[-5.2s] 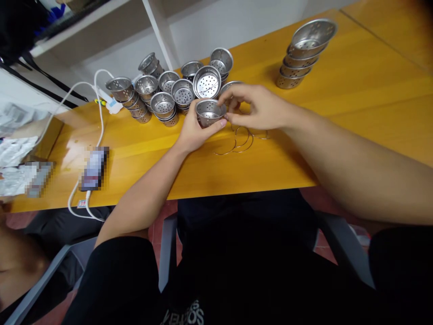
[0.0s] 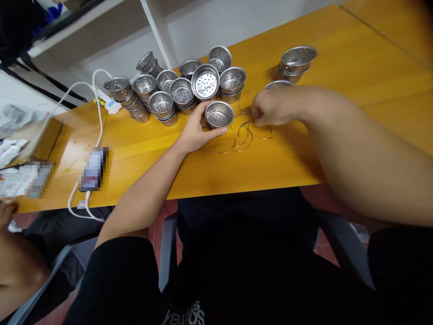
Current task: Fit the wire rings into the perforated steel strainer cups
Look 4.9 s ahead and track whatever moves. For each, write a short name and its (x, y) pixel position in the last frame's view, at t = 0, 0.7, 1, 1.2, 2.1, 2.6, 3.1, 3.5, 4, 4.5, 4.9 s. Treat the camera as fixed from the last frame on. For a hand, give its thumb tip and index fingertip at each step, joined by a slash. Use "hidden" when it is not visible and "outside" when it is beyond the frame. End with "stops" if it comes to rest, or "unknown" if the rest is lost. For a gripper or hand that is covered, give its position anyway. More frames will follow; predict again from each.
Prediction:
perforated steel strainer cup: (219, 116) (212, 116) (211, 115) (216, 112) (214, 114) (213, 115) (215, 115) (212, 116) stops
thin curved wire ring: (253, 124) (246, 108) (246, 99) (245, 97) (227, 99) (222, 107) (219, 107) (221, 117) (215, 117) hidden hidden
right hand: (255, 122)/(261, 124) (250, 107)/(242, 107) (236, 95)/(237, 96) (231, 93)/(230, 86) (217, 106)/(219, 101) (213, 109)/(219, 109) (207, 108)/(215, 106) (218, 123)/(226, 112) (211, 126)/(224, 114) (220, 114)/(225, 112) (219, 132)/(217, 119)

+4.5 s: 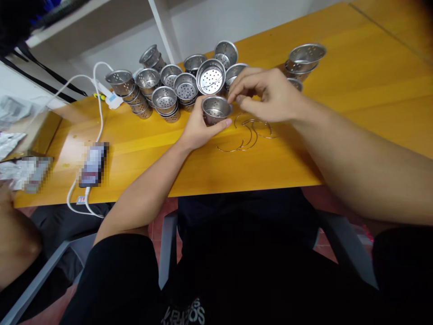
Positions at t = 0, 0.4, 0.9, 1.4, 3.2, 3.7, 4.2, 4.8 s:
perforated steel strainer cup: (216, 110) (215, 109) (255, 46) (238, 67) stops
perforated steel strainer cup: (306, 56) (306, 56) (306, 56) (306, 56) (304, 55) (303, 54) (307, 48) (228, 108)
right hand: (225, 110)/(230, 108) (223, 129)/(222, 116) (258, 62)/(254, 56) (243, 80)/(241, 77) (319, 52)/(315, 43) (280, 74)/(311, 46) (285, 70)/(316, 38) (222, 133)/(213, 96)

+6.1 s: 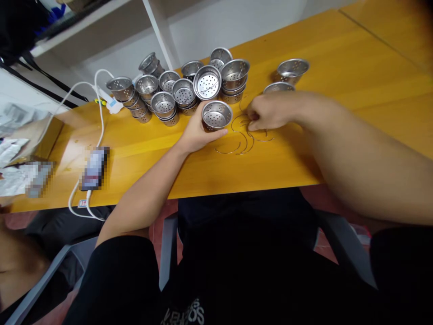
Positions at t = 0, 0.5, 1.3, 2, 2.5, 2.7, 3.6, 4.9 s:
thin curved wire ring: (249, 123) (245, 108) (227, 102) (221, 110) (220, 117) (218, 117) hidden hidden
left hand: (224, 134)/(216, 102) (225, 136)/(219, 103) (225, 129)/(214, 101) (232, 130)/(216, 103) (228, 132)/(219, 106) (227, 132)/(218, 104) (225, 121)/(211, 96) (222, 130)/(212, 106)
right hand: (248, 128)/(254, 126) (248, 107)/(242, 106) (213, 102)/(218, 104) (213, 109)/(210, 103) (214, 123)/(226, 112) (210, 123)/(226, 114) (223, 118)/(221, 115) (221, 122)/(225, 121)

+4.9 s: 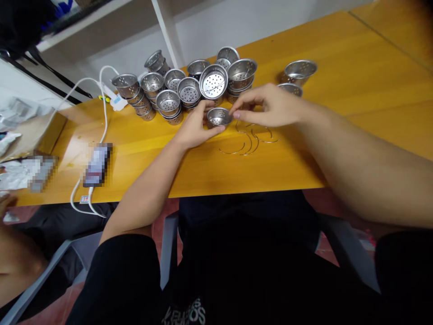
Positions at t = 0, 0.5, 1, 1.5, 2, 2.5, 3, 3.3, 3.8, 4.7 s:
perforated steel strainer cup: (219, 117) (216, 110) (215, 108) (216, 106) (217, 108) (217, 108) (217, 108) (221, 106) hidden hidden
perforated steel strainer cup: (299, 72) (299, 72) (299, 72) (299, 72) (299, 71) (299, 70) (293, 75) (308, 30) (222, 109) (218, 112)
left hand: (225, 130)/(216, 105) (215, 121)/(210, 105) (208, 120)/(207, 105) (214, 120)/(209, 104) (215, 117)/(208, 112) (216, 120)/(212, 121) (215, 118)/(212, 120) (221, 117)/(218, 112) (233, 125)/(220, 94) (237, 128)/(217, 99)
right hand: (226, 122)/(229, 120) (221, 132)/(217, 124) (221, 128)/(216, 116) (223, 126)/(219, 112) (259, 77)/(253, 77) (290, 76)/(313, 53) (300, 65)/(307, 61) (324, 30)/(315, 19) (240, 101)/(233, 104) (250, 129)/(253, 128)

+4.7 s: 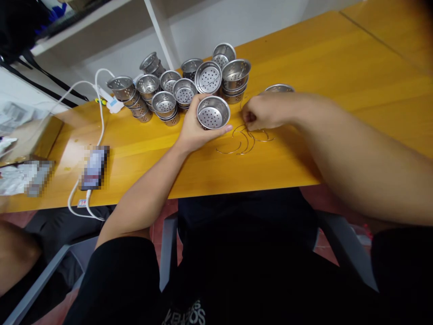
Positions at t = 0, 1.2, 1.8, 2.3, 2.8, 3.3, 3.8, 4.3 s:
thin curved wire ring: (246, 126) (249, 129) (244, 131) (240, 128) (242, 121) (242, 103) (225, 106) (222, 108)
left hand: (233, 128)/(213, 100) (229, 131)/(214, 103) (222, 134)/(210, 97) (223, 134)/(210, 97) unknown
right hand: (246, 128)/(249, 128) (245, 135)/(253, 133) (249, 134)/(254, 134) (239, 134)/(244, 134) (246, 118)/(238, 119) (239, 93)/(231, 96) (224, 106)/(221, 109) (219, 103)/(219, 106)

